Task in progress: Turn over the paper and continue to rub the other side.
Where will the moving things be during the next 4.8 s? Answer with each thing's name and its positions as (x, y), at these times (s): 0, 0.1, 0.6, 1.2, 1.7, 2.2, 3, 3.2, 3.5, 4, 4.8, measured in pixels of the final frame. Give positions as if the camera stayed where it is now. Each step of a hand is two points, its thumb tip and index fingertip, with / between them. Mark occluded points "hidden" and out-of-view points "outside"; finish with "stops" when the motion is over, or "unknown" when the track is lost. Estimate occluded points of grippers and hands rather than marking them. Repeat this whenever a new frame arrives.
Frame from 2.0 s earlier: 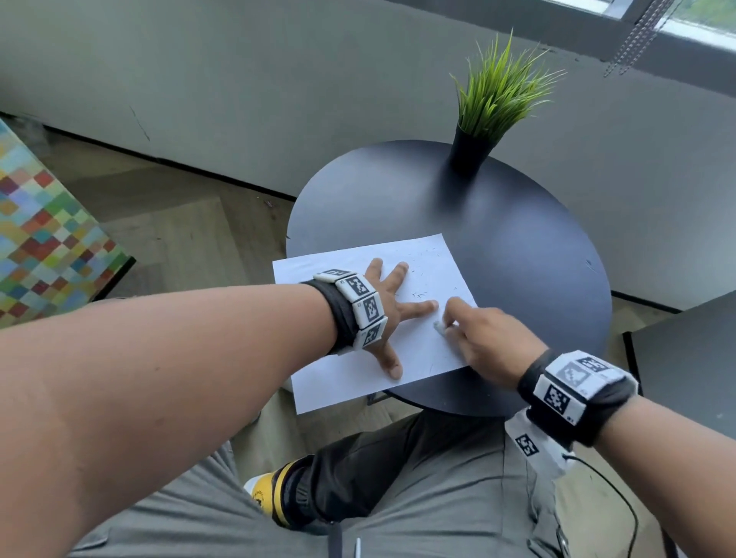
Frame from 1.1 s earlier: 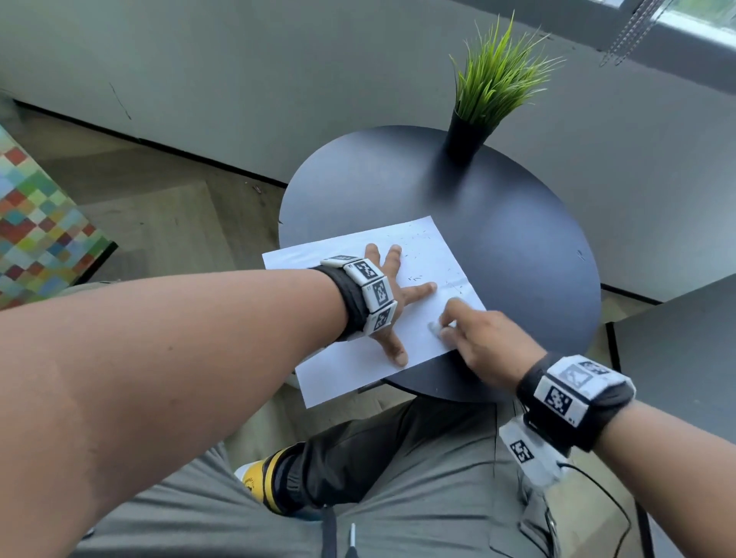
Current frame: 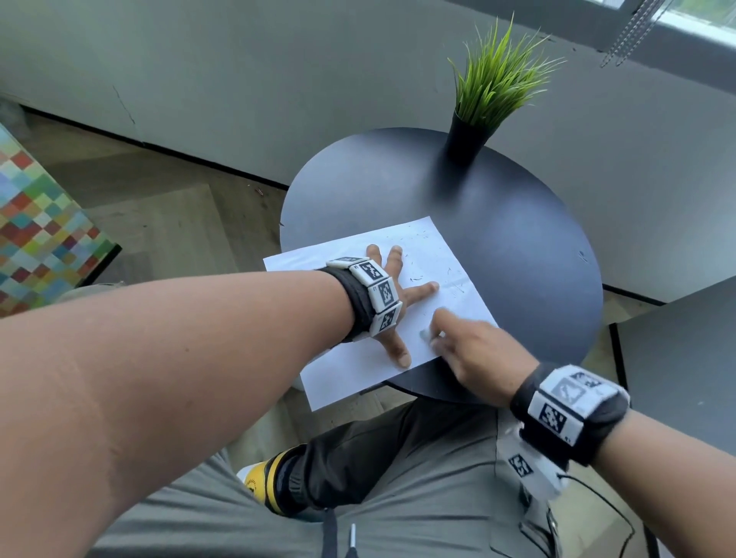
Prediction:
small white eraser: (427, 336) (421, 354) (446, 329) (467, 308) (414, 351) (444, 308) (449, 308) (443, 314) (438, 322) (448, 313) (425, 355)
left hand: (412, 366)/(436, 277) (412, 365)/(437, 276) (413, 366)/(437, 276) (397, 368)/(427, 288) (412, 370)/(427, 282) (400, 370)/(431, 282) (398, 372)/(440, 284) (398, 370)/(442, 284) (397, 372)/(441, 285) (414, 368)/(439, 285) (414, 369)/(442, 285)
right hand: (433, 339)/(444, 341) (433, 359)/(438, 358) (449, 329)/(460, 332) (464, 302)/(478, 307) (414, 351)/(422, 348) (438, 306)/(443, 305) (447, 307)/(454, 310) (444, 314)/(444, 313) (437, 326)/(438, 324) (449, 313)/(453, 312) (433, 358)/(433, 355)

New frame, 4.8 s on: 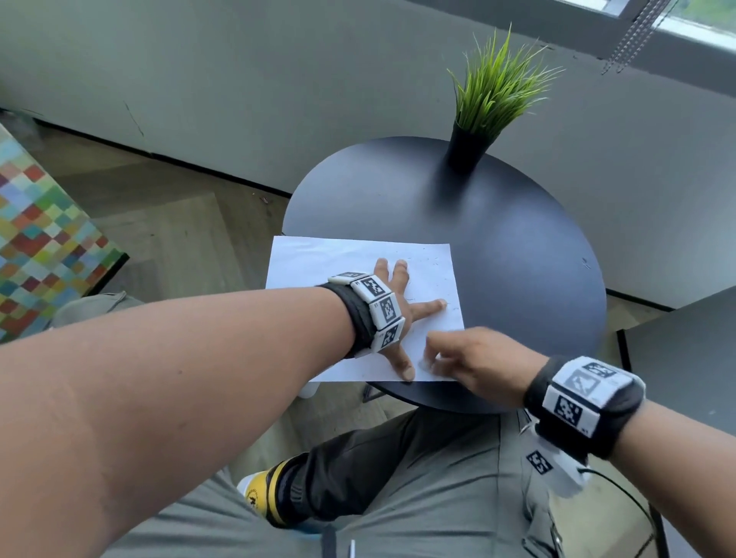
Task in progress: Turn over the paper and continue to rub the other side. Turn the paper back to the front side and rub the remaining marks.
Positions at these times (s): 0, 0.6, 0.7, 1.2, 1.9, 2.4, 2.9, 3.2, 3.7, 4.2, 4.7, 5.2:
white paper sheet: (367, 309) (367, 309) (367, 309) (367, 309) (367, 309) (367, 309) (351, 334) (328, 329) (430, 199) (431, 243) (388, 339) (393, 337)
small white eraser: (425, 365) (447, 352) (435, 371) (454, 320) (442, 328) (433, 334) (517, 321) (517, 321) (517, 321) (517, 321) (508, 317) (440, 299)
left hand: (415, 378)/(443, 293) (418, 382)/(449, 295) (419, 382)/(449, 294) (419, 382)/(450, 296) (416, 380)/(443, 288) (418, 381)/(438, 285) (346, 288)/(350, 260) (299, 268)/(276, 282) (370, 189)/(373, 177) (355, 241)/(364, 234) (350, 292)/(342, 248) (415, 368)/(413, 283)
right hand: (434, 367)/(434, 364) (447, 350)/(451, 349) (440, 371)/(442, 368) (452, 318)/(461, 320) (434, 322)/(444, 320) (434, 333)/(446, 334) (420, 394)/(407, 357) (399, 376)/(390, 333) (502, 217)/(526, 222) (527, 202)/(522, 215) (507, 316)/(506, 314) (438, 299)/(450, 302)

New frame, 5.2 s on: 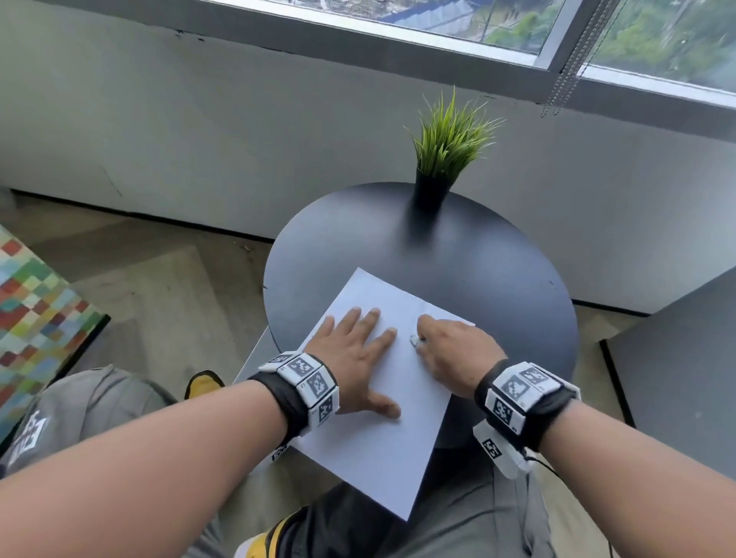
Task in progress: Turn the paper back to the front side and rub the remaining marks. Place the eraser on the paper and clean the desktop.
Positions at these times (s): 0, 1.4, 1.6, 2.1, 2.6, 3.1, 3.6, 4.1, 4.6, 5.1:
white paper sheet: (377, 385) (377, 385) (377, 385) (377, 385) (377, 385) (369, 380) (395, 304) (407, 275) (460, 226) (449, 245)
small white eraser: (416, 341) (445, 386) (450, 369) (416, 383) (455, 344) (504, 341) (504, 341) (504, 341) (500, 322) (498, 308)
left hand: (401, 410)/(392, 324) (416, 441)/(431, 343) (416, 439)/(432, 342) (418, 440)/(429, 341) (422, 432)/(419, 334) (316, 351)/(277, 349) (322, 295)/(329, 287) (332, 288)/(328, 282) (385, 307)/(420, 260) (381, 269)/(405, 269)
right hand: (417, 338)/(428, 340) (444, 382)/(462, 387) (449, 364)/(468, 368) (424, 390)/(427, 385) (458, 340)/(474, 346) (448, 372)/(452, 361) (460, 294)/(484, 298) (477, 280)/(468, 286) (490, 277)/(491, 280) (492, 306)/(503, 307)

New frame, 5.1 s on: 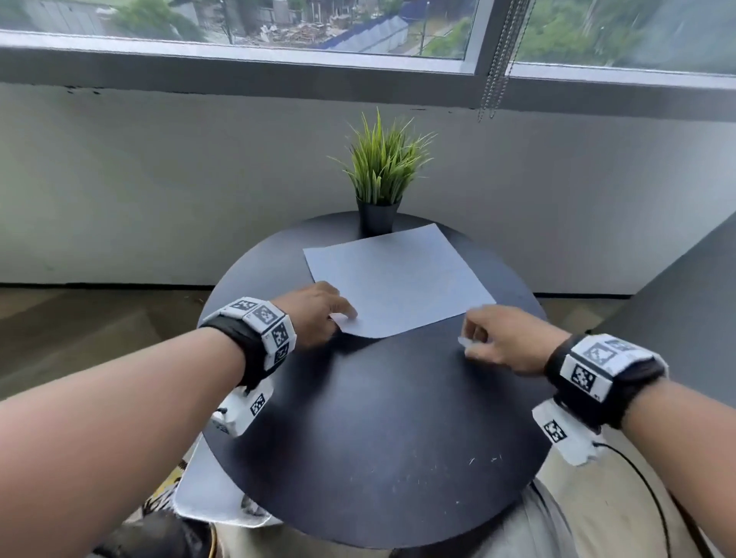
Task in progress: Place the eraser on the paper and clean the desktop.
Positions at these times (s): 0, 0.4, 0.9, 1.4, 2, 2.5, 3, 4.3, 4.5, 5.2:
small white eraser: (467, 342) (455, 295) (463, 280) stops
white plastic waste bin: (219, 489) (219, 489) (219, 489) (219, 489) (219, 489) (219, 489) (219, 489) (237, 557) outside (227, 545)
left hand: (329, 320)/(357, 314) (324, 314)/(360, 304) (295, 451)/(285, 365) (292, 545)/(334, 442) (402, 425)/(413, 407) (272, 424)/(270, 374) (219, 434)/(203, 416) (186, 520)/(189, 517) (190, 523)/(194, 518) (194, 497)/(191, 507)
right hand: (460, 343)/(472, 342) (450, 292)/(449, 292) (363, 459)/(374, 387) (362, 508)/(365, 431) (420, 451)/(446, 390) (404, 458)/(453, 413) (355, 491)/(401, 425) (284, 496)/(326, 412) (342, 401)/(385, 351) (244, 459)/(270, 382)

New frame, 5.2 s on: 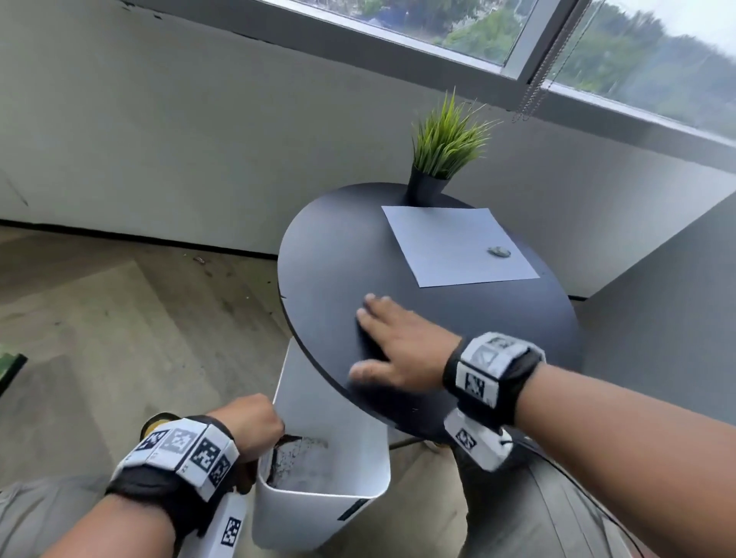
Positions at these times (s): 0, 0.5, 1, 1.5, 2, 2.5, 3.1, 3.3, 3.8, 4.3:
white plastic waste bin: (323, 451) (328, 445) (320, 454) (318, 458) (308, 460) (314, 445) (293, 442) (311, 432) (308, 430) (306, 422)
left hand: (274, 417)/(265, 429) (275, 413)/(263, 418) (276, 419)/(273, 413) (279, 415)/(274, 413) (281, 403)/(272, 411) (271, 404)/(266, 416) (259, 409)/(257, 416) (252, 412)/(245, 423) (249, 411)/(247, 427) (248, 414)/(247, 430)
right hand: (355, 370)/(360, 313) (430, 425)/(431, 361) (342, 441)/(369, 372) (353, 472)/(371, 390) unknown

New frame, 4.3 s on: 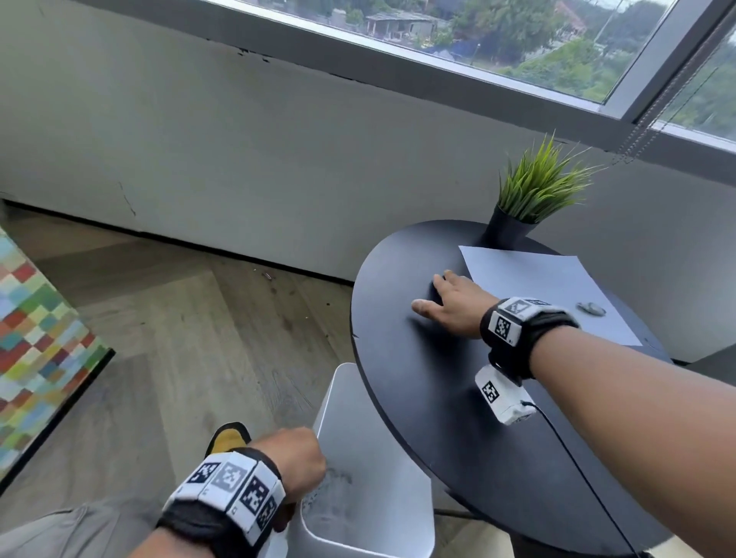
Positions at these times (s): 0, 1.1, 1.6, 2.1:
white plastic waste bin: (362, 474) (366, 480) (364, 482) (362, 491)
left hand: (306, 456)/(303, 473) (314, 451)/(307, 458) (313, 449)/(308, 457) (322, 444)/(314, 447)
right hand: (413, 304)/(437, 283) (421, 313)/(433, 280) (418, 454)/(409, 426) (522, 458)/(538, 401)

